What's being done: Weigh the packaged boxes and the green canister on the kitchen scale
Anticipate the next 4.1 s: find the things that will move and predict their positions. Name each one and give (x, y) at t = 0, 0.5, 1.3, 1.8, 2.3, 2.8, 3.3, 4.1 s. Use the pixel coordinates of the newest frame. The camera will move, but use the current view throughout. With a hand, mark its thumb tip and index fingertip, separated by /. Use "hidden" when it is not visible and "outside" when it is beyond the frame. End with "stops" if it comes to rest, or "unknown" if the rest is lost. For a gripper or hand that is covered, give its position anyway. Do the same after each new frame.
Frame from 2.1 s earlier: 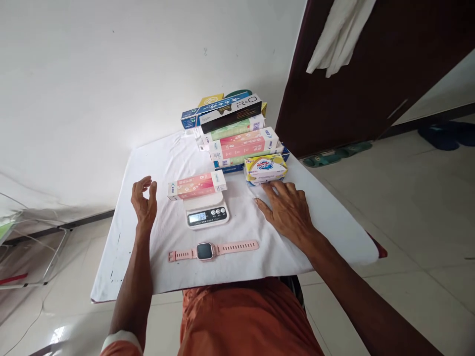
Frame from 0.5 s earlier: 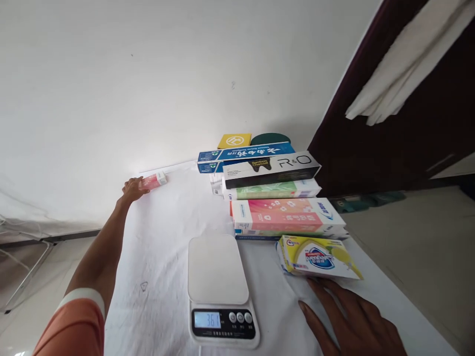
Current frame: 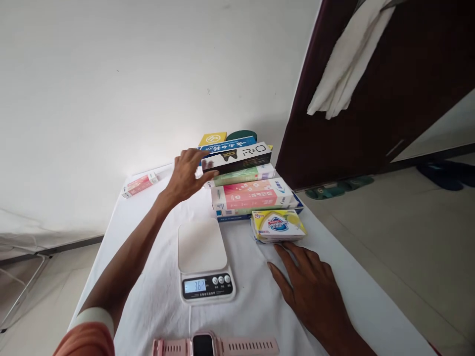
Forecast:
black and white R&O box: (236, 158) (221, 172) (196, 250) (178, 227) (137, 197) stops
blue toothpaste box: (225, 147) (225, 147) (225, 147) (225, 147) (225, 147) (225, 147) (222, 149) (203, 257)
left hand: (215, 171)/(209, 156) (211, 191)/(204, 173) (184, 250)/(179, 222) (171, 234)/(170, 218) (136, 202)/(136, 195) (175, 165)/(165, 152) (208, 156)/(199, 149) (185, 263)/(176, 237)

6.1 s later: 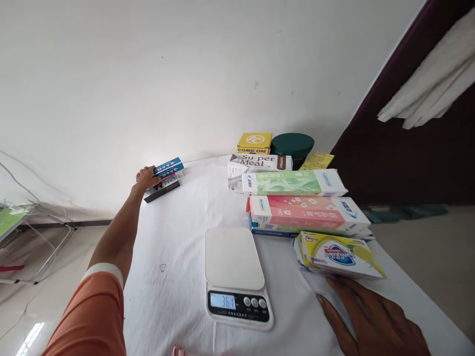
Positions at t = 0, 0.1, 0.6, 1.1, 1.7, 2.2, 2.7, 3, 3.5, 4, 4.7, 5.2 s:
green toothpaste box: (294, 183) (294, 183) (292, 183) (264, 198) (228, 275) (233, 277) (205, 243) (156, 189) (159, 181) (155, 187) stops
pink toothpaste box: (307, 212) (307, 212) (307, 212) (307, 212) (307, 212) (307, 212) (307, 212) (307, 212) (307, 212) (308, 216) (224, 259) (225, 268)
left hand: (159, 178)/(155, 169) (163, 177)/(155, 165) (283, 193)/(274, 173) (252, 213)/(239, 186) (211, 268)/(205, 235) (204, 268)/(199, 239) (198, 252)/(194, 231) (154, 195)/(150, 185) (164, 188)/(159, 177) (292, 229)/(283, 197) (218, 271)/(211, 246) (199, 258)/(196, 235)

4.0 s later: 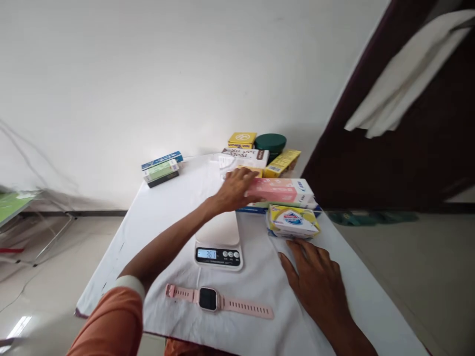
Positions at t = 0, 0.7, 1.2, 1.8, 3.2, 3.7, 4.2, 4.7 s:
pink toothpaste box: (276, 190) (212, 217) (213, 225) (217, 225) (164, 186) stops
green toothpaste box: (269, 204) (269, 204) (269, 204) (269, 204) (269, 204) (280, 198) (281, 194) (221, 225)
left hand: (264, 198)/(260, 176) (207, 226)/(203, 210) (194, 216)/(192, 203) (213, 231)/(206, 208) (199, 184)/(199, 174) (262, 204)/(265, 192) (257, 197)/(258, 181) (209, 235)/(210, 218)
right hand: (284, 251)/(286, 242) (283, 251)/(285, 243) (287, 262)/(288, 248) (276, 271)/(277, 274) (265, 257)/(274, 271) (267, 258)/(273, 270) (262, 263)/(274, 274) (262, 260)/(274, 274)

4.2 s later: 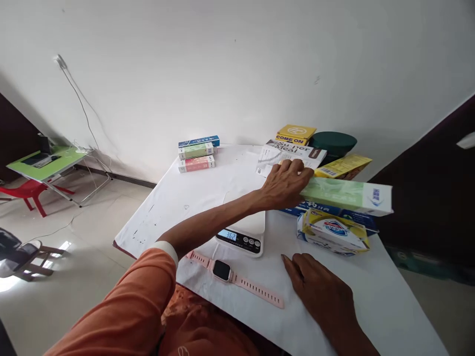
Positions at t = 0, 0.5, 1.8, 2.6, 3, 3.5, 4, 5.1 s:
green toothpaste box: (338, 194) (253, 209) (249, 213) (203, 152) stops
blue toothpaste box: (330, 211) (330, 211) (330, 211) (330, 211) (330, 211) (331, 208) (322, 198) (241, 207)
left hand: (301, 193)/(308, 177) (236, 217)/(240, 201) (245, 224)/(247, 199) (202, 159)/(199, 150) (244, 174)/(247, 161) (290, 208)/(300, 198) (290, 202)/(296, 189) (201, 180)/(200, 173)
right hand: (288, 257)/(296, 271) (289, 254)/(297, 272) (285, 261)/(291, 270) (289, 254)/(295, 269) (291, 252)/(294, 267) (296, 252)/(298, 267) (305, 252)/(304, 265) (295, 254)/(302, 271)

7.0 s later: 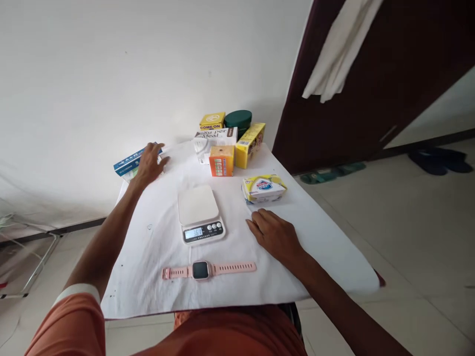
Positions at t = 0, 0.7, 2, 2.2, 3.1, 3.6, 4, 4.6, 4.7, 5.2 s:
yellow and white soap box: (264, 187) (265, 184) (196, 205) (196, 205) (146, 160) stops
blue and white soap box: (263, 200) (263, 200) (263, 200) (263, 200) (263, 200) (263, 200) (265, 191) (213, 188) (201, 197) (195, 211)
left hand: (171, 158)/(168, 147) (262, 197)/(260, 178) (162, 203)/(161, 195) (176, 208)/(168, 195) (149, 167)/(146, 158) (178, 165)/(170, 152) (268, 207)/(265, 190) (214, 195)/(215, 176) (203, 207)/(204, 188) (171, 193)/(171, 187)
right hand: (251, 218)/(255, 226) (252, 218)/(254, 223) (250, 220)/(256, 228) (249, 221)/(257, 230) (249, 220)/(258, 230) (250, 219)/(255, 226) (252, 218)/(253, 220) (252, 219)/(255, 226) (251, 220)/(255, 227) (233, 197)/(248, 205)

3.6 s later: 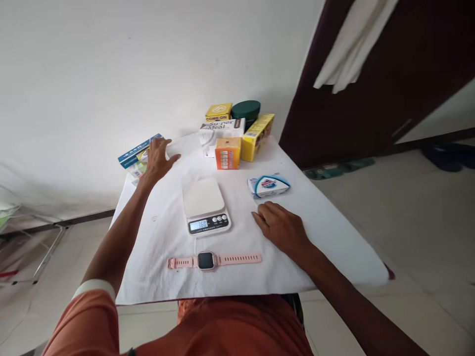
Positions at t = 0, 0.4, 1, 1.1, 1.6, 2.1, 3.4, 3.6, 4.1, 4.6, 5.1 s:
blue and white soap box: (269, 186) (273, 184) (220, 179) (207, 188) (200, 202) (200, 202) (135, 168) stops
small orange box: (228, 153) (228, 153) (228, 153) (228, 153) (228, 153) (228, 153) (228, 153) (228, 153) (228, 153) (231, 152) (203, 177)
left hand: (184, 156)/(175, 143) (275, 199)/(272, 182) (221, 186)/(222, 167) (209, 198)/(211, 179) (176, 184)/(177, 179) (182, 194)/(184, 187) (138, 175)/(133, 163) (139, 172)/(135, 161) (221, 154)/(207, 137) (240, 153)/(223, 137) (209, 180)/(193, 155)
right hand: (257, 211)/(261, 219) (259, 211)/(259, 212) (258, 211)/(261, 219) (257, 212)/(261, 219) (240, 188)/(255, 197) (234, 194)/(245, 201) (234, 194)/(244, 200) (235, 193)/(244, 200) (237, 191)/(239, 197) stops

